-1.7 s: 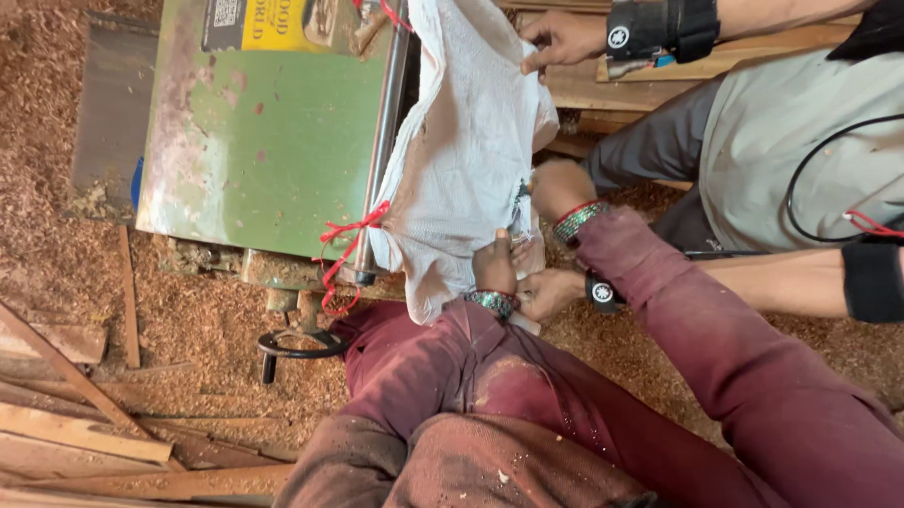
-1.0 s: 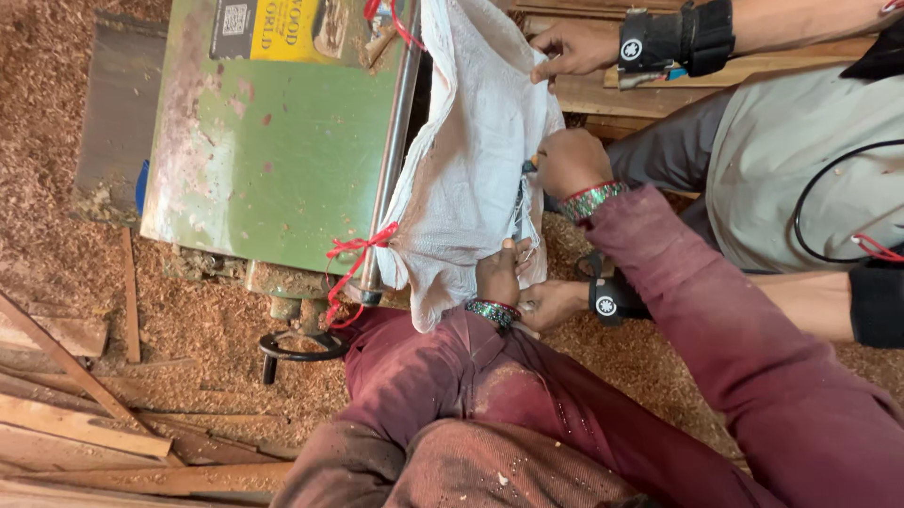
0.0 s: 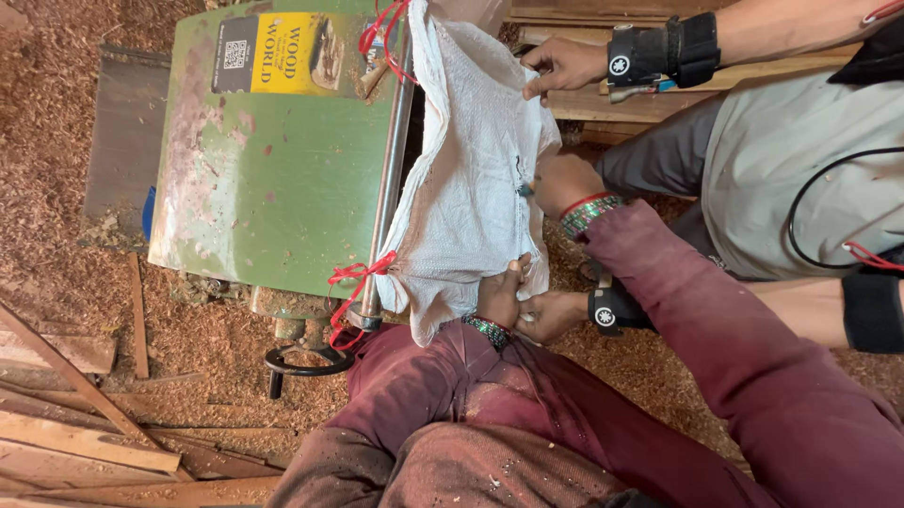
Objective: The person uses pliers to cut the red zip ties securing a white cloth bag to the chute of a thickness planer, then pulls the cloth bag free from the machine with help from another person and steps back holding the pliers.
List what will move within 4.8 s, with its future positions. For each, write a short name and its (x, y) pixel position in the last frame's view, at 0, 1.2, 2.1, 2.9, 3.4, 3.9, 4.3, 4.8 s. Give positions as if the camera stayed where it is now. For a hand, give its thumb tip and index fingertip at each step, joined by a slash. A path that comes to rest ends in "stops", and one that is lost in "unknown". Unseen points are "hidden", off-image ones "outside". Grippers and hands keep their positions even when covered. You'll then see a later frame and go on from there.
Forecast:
teal utility knife: (528, 189) outside (514, 126) (534, 108) (543, 99) (614, 35) (567, 134) (540, 110)
white woven sack: (469, 181) (469, 176) (453, 169) (459, 168) (461, 166) (457, 174) (446, 174) (440, 180)
left hand: (515, 263)/(528, 258) (512, 264)/(525, 259) (519, 170)/(508, 176) (520, 178)/(510, 183) (524, 181)/(515, 182) (536, 198)/(517, 181) (550, 268)/(534, 219) (515, 314)/(518, 294)
right hand: (539, 184)/(548, 186) (522, 301)/(515, 305) (539, 127)/(525, 112) (535, 129)/(539, 119) (556, 95)/(569, 88) (633, 110)/(609, 101) (540, 162)/(546, 157) (541, 137)/(536, 113)

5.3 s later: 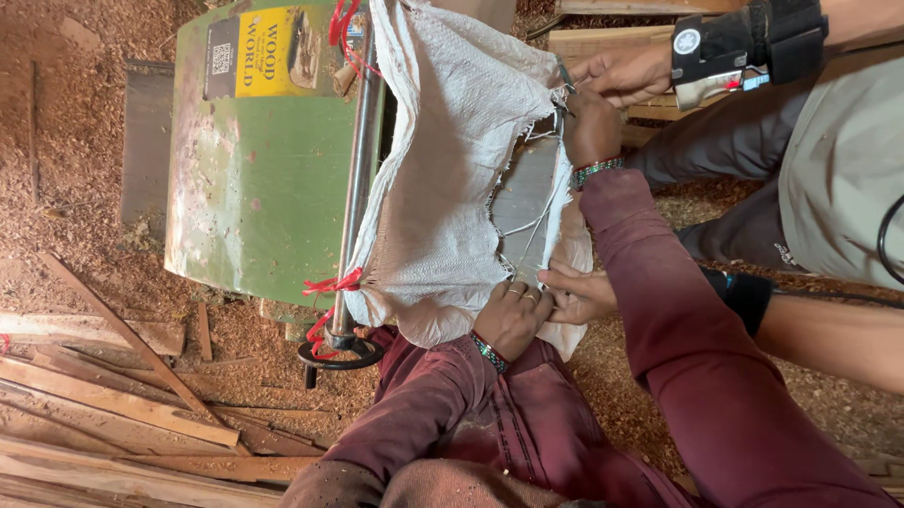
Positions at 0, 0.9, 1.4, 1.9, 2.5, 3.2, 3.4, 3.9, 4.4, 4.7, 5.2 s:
teal utility knife: (566, 80) (560, 88) hidden hidden (571, 221) (561, 330) (557, 331) (548, 330) (578, 329) (575, 335) (600, 323)
white woven sack: (452, 176) (452, 191) (446, 197) (432, 189) (443, 188) (455, 187) (458, 188) (457, 192) (458, 173) (447, 153) (472, 177)
left hand: (537, 311)/(542, 298) (547, 313)/(548, 308) (533, 307)/(535, 299) (519, 306)/(520, 303) (514, 333)/(522, 318) (516, 336)/(509, 323) (512, 328)/(509, 316) (512, 333)/(505, 318) (526, 252)/(514, 246) (493, 254)/(485, 245) (543, 284)/(544, 281)
right hand: (567, 110)/(566, 106) (563, 109)/(553, 98) (568, 206)/(570, 203) (537, 241)/(539, 239) (553, 233)/(557, 232) (575, 365)/(560, 349) (572, 369)/(559, 353) (564, 364)/(550, 346) (586, 355)/(574, 339) (582, 363)/(571, 349) (602, 352)/(591, 336)

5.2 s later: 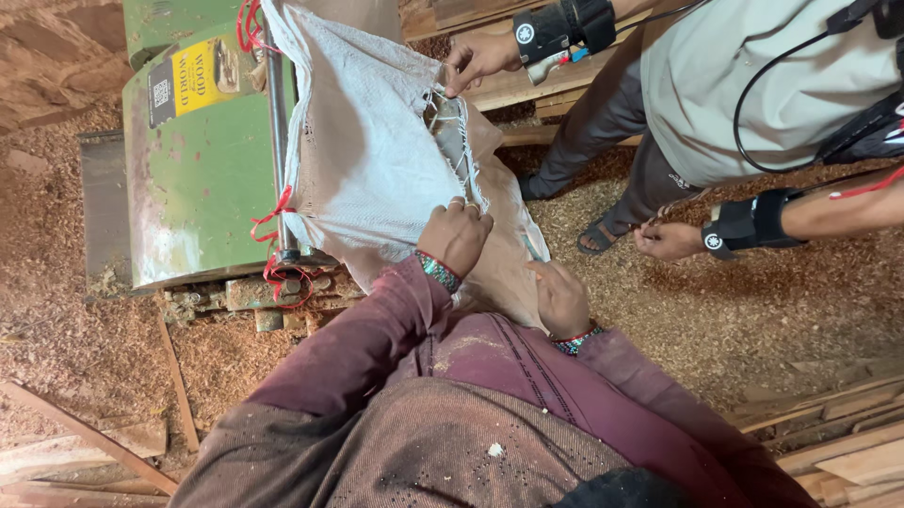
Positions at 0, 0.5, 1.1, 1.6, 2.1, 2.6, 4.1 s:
teal utility knife: (533, 251) (521, 249) (510, 253) (521, 255) (614, 324) (563, 306) (574, 312)
left hand: (477, 231)/(478, 230) (459, 289)/(477, 262) (319, 168)/(264, 114) (320, 165)/(273, 120) (335, 166)/(268, 116) (335, 172)/(269, 121) (326, 173)/(265, 124)
right hand: (542, 275)/(529, 265) (531, 272)/(526, 255) (520, 270)/(518, 245) (528, 266)/(524, 244) (605, 315)/(601, 303) (565, 302)/(560, 297) (568, 311)/(569, 310)

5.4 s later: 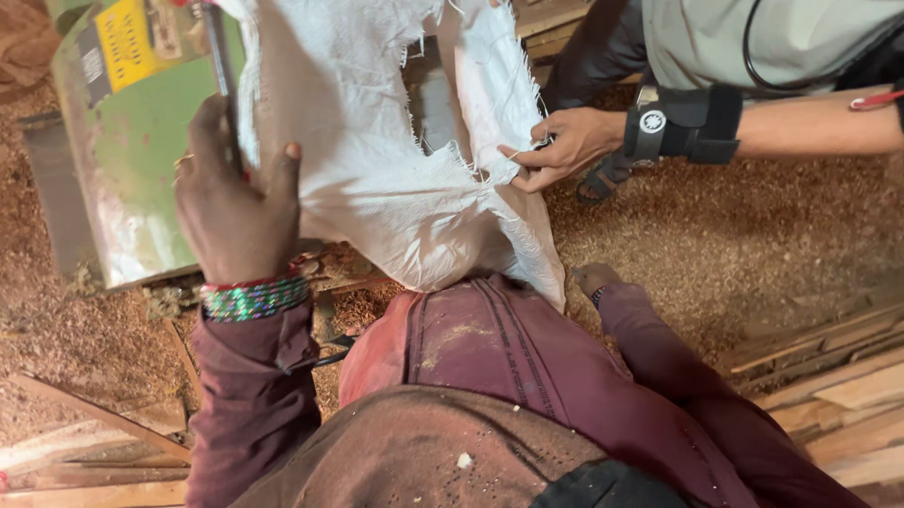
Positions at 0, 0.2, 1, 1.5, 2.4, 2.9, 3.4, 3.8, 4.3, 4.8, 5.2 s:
teal utility knife: hidden hidden hidden hidden (596, 271) (601, 284) (576, 225) (519, 104) outside outside (459, 0)
white woven sack: (388, 134) (388, 134) (388, 134) (388, 134) (403, 111) (389, 136) (388, 140) (382, 143) (395, 123) (398, 111) (365, 103)
left hand: (290, 150)/(221, 104) (284, 151)/(216, 108) (297, 160)/(222, 99) (307, 149)/(226, 90) (485, 185)/(484, 184) (440, 225)/(442, 231) (469, 226)/(468, 224) (478, 249)/(489, 223) (292, 173)/(204, 134) (308, 156)/(255, 125) (303, 151)/(255, 127)
right hand: (573, 275)/(573, 276) (572, 284)/(574, 286) (573, 258)/(574, 259) (566, 253)/(569, 255) (582, 264)/(590, 269) (586, 277)/(597, 283) (574, 235)/(572, 227) (524, 134)/(516, 122) (483, 36)/(464, 19) (463, 26)/(449, 10) (473, 38)/(458, 24)

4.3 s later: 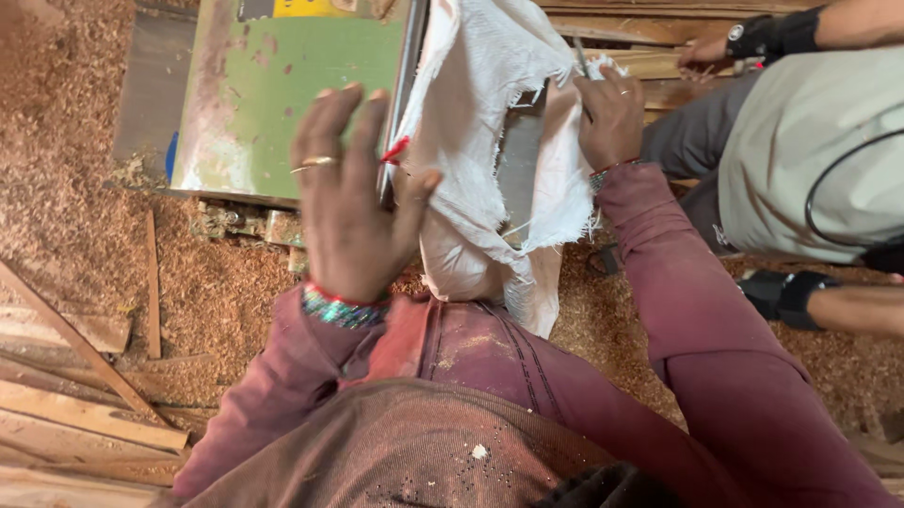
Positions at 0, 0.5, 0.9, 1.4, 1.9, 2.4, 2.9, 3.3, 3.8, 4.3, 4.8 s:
teal utility knife: (581, 59) (564, 48) (583, 67) (548, 254) (534, 260) (520, 260) (531, 310) (522, 335) (572, 295) (507, 285) (566, 277)
white woven sack: (487, 148) (489, 137) (480, 122) (474, 149) (460, 160) (463, 163) (468, 167) (465, 173) stops
left hand: (433, 166)/(378, 104) (436, 153)/(408, 110) (434, 147)/(407, 112) (509, 248)/(524, 214) (500, 248)/(496, 244) (499, 262)/(501, 253) (492, 264)/(500, 255) (486, 267)/(490, 260) (497, 276)/(495, 259) (493, 270)/(491, 271) (488, 273)/(493, 270)
right hand: (588, 103)/(579, 83) (567, 87)/(561, 69) (581, 102)/(574, 86) (557, 266)/(554, 243) (545, 274)/(538, 251) (531, 276)/(529, 251) (544, 319)/(535, 300) (533, 336)/(522, 313) (584, 316)/(587, 283) (515, 294)/(512, 279) (568, 292)/(568, 267)

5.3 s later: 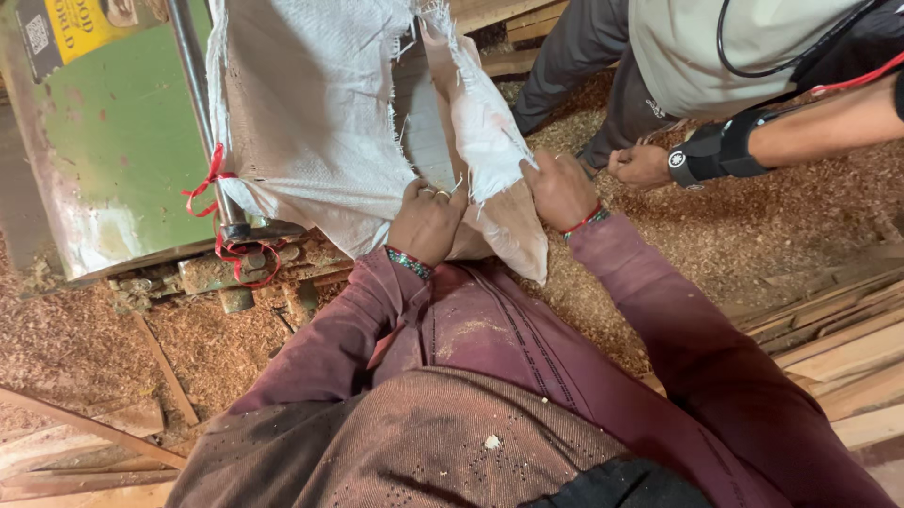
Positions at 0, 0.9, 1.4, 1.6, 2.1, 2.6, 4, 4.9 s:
teal utility knife: (514, 202) (522, 202) (470, 209) (463, 205) (472, 244) (502, 235) (515, 214) (531, 169)
white woven sack: (370, 127) (370, 126) (371, 133) (371, 130) (376, 138) (375, 135) (359, 119) (348, 117)
left hand: (450, 212)/(458, 195) (444, 201)/(444, 198) (447, 222)/(449, 215) (450, 221)/(455, 212) (450, 234)/(449, 227) (427, 223)/(435, 209) (444, 214)/(450, 205) (475, 198)/(469, 191)
right hand: (532, 175)/(527, 166) (532, 215)/(528, 183) (491, 225)/(479, 205) (482, 225)/(471, 204) (491, 255)/(477, 235) (526, 263)/(517, 243) (533, 234)/(526, 208) (537, 182)/(538, 156)

